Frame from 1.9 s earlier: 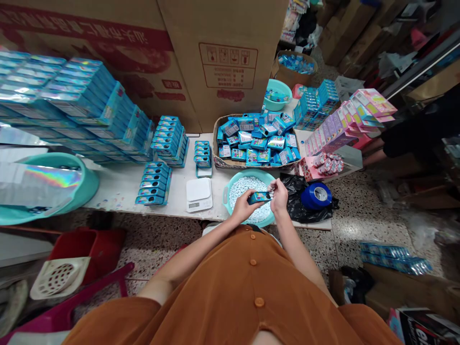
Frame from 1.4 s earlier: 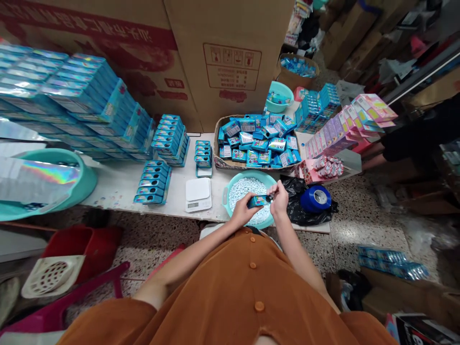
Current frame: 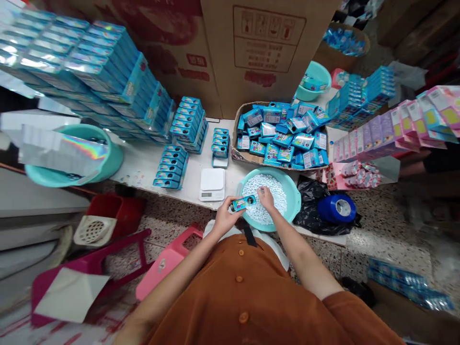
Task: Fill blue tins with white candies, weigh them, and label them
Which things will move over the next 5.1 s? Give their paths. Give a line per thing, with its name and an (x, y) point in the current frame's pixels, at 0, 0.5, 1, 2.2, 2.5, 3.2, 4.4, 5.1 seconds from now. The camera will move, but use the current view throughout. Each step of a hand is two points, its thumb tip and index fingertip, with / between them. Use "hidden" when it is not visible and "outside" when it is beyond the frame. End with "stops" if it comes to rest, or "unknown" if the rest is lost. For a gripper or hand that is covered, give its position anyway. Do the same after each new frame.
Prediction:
blue candy tin: (244, 203) (238, 204) (245, 202) (263, 204) (266, 203) (271, 203) (276, 199) (265, 199)
left hand: (245, 209)/(241, 200) (241, 211)/(236, 202) (247, 207)/(243, 198) (265, 211)/(263, 202) (268, 209)/(265, 200) (272, 211)/(269, 201) (274, 209)/(276, 198) (264, 205)/(267, 194)
right hand: (258, 190)/(259, 189) (248, 203)/(250, 206) (272, 190)/(268, 195) (289, 187)/(282, 194) (292, 186)/(285, 193) (300, 186)/(287, 194) (306, 193)/(290, 190) (298, 197)/(284, 196)

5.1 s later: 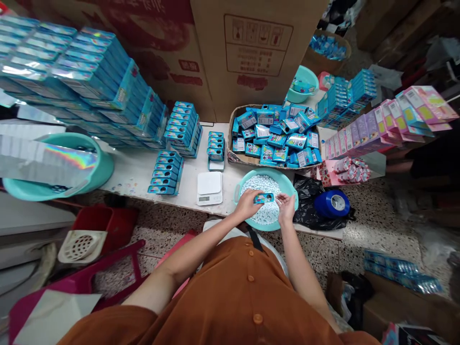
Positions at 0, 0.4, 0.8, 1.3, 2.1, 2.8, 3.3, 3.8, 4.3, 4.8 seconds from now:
blue candy tin: (264, 198) (220, 190) (203, 180) stops
left hand: (264, 204)/(266, 193) (223, 195)/(220, 187) (206, 183)/(201, 177) (200, 207)/(187, 196) (198, 221)/(191, 215) (191, 220)/(186, 215) (187, 209)/(184, 206) (174, 213)/(172, 212) stops
right hand: (295, 194)/(282, 194) (283, 200)/(276, 205) (275, 208)/(271, 213) (273, 210)/(270, 215) (261, 211)/(261, 212) (254, 196)/(254, 205) (238, 170)/(238, 174) (214, 154)/(211, 160) (207, 153)/(204, 164) (209, 154)/(205, 165)

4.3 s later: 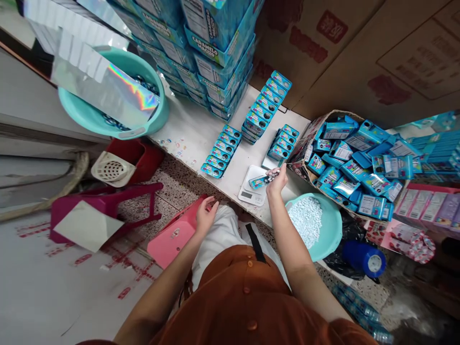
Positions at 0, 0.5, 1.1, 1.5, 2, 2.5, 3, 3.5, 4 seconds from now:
blue candy tin: (259, 181) (259, 181) (259, 181) (259, 181) (272, 187) (308, 221) (283, 180) (279, 165) (288, 160)
left hand: (217, 203)/(214, 198) (219, 201)/(216, 196) (223, 197)/(220, 192) (247, 194)/(241, 180) (270, 194)/(272, 184) (304, 227)/(310, 217) (283, 186)/(279, 175) (272, 166)/(278, 159) (284, 171)/(290, 156)
right hand: (287, 164)/(276, 174) (287, 165)/(276, 174) (310, 182)/(300, 190) (317, 217)/(309, 222) (303, 229)/(297, 229) (309, 237)/(302, 235) stops

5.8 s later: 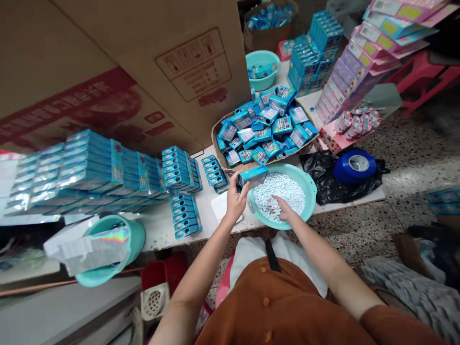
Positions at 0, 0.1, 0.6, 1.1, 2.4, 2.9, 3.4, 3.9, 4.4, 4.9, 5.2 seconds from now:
blue candy tin: (252, 176) (253, 189) (269, 207) (277, 205) (281, 200) (282, 199) (280, 199) (283, 199) (282, 200) (283, 201) (282, 196)
handful of white candies: hidden (277, 206) (288, 194) (286, 196) (288, 191) (289, 192) (287, 193) (287, 193) hidden hidden hidden
left hand: (247, 183)/(243, 171) (246, 191)/(239, 180) (270, 213)/(268, 203) (284, 210)/(281, 199) (287, 204)/(284, 193) (289, 202)/(284, 193) (286, 202)/(283, 193) (290, 203)/(284, 192) (290, 202)/(284, 192) (288, 205)/(285, 194) (286, 201)/(279, 193)
right hand: (272, 194)/(272, 199) (275, 194)/(275, 200) (290, 180)/(288, 184) (291, 177)/(287, 187) (289, 175)/(286, 184) (288, 178)/(284, 186) (288, 176)/(284, 186) (290, 175)/(285, 187) (291, 177)/(281, 190) (291, 177)/(280, 189) (302, 170)/(289, 181)

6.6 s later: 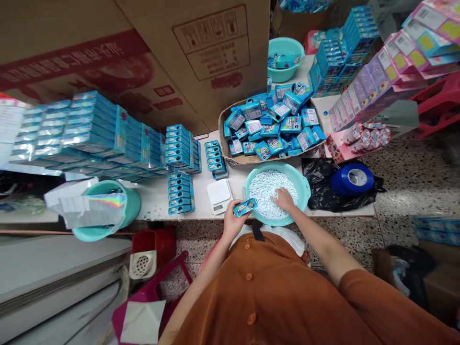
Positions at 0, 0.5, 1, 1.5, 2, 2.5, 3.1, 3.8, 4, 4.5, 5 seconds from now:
blue candy tin: (245, 207) (245, 208) (251, 210) (263, 208) (269, 207) (270, 206) (272, 203) (273, 203) (272, 203) (276, 204) (272, 203)
left hand: (250, 211)/(243, 204) (249, 212)/(243, 205) (255, 214)/(249, 206) (264, 213)/(261, 204) (269, 213)/(269, 202) (267, 210)/(271, 200) (275, 210)/(273, 199) (275, 207)/(272, 197) (276, 207)/(271, 197) (278, 204)/(274, 196) (276, 206)/(270, 199)
right hand: (271, 197)/(274, 191) (263, 204)/(266, 205) (271, 190)/(270, 194) (283, 183)/(278, 186) (286, 185)/(280, 191) (287, 183)/(281, 189) (292, 182)/(282, 189) (299, 181)/(283, 190) (299, 180)/(282, 190) (296, 176)/(282, 186) (298, 179)/(287, 187)

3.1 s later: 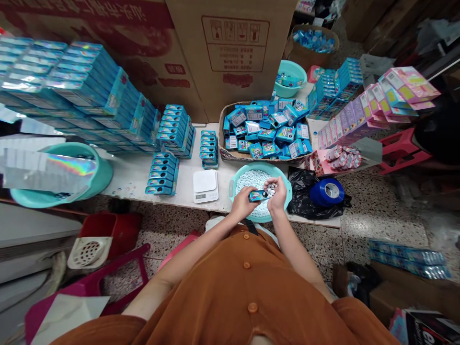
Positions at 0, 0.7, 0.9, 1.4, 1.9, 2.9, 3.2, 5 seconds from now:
blue candy tin: (258, 196) (259, 195) (258, 195) (262, 196) (257, 195) (226, 192) (192, 184) (191, 183)
left hand: (258, 203)/(259, 192) (260, 200)/(259, 191) (260, 200)/(258, 191) (263, 198)/(260, 190) (261, 200)/(256, 192) (231, 197)/(224, 190) (199, 187)/(190, 183) unknown
right hand: (280, 177)/(270, 182) (286, 176)/(270, 183) (286, 176)/(270, 182) (284, 172)/(271, 179) (285, 176)/(274, 182) (258, 186)/(257, 174) (266, 193)/(266, 188) (247, 205)/(249, 204)

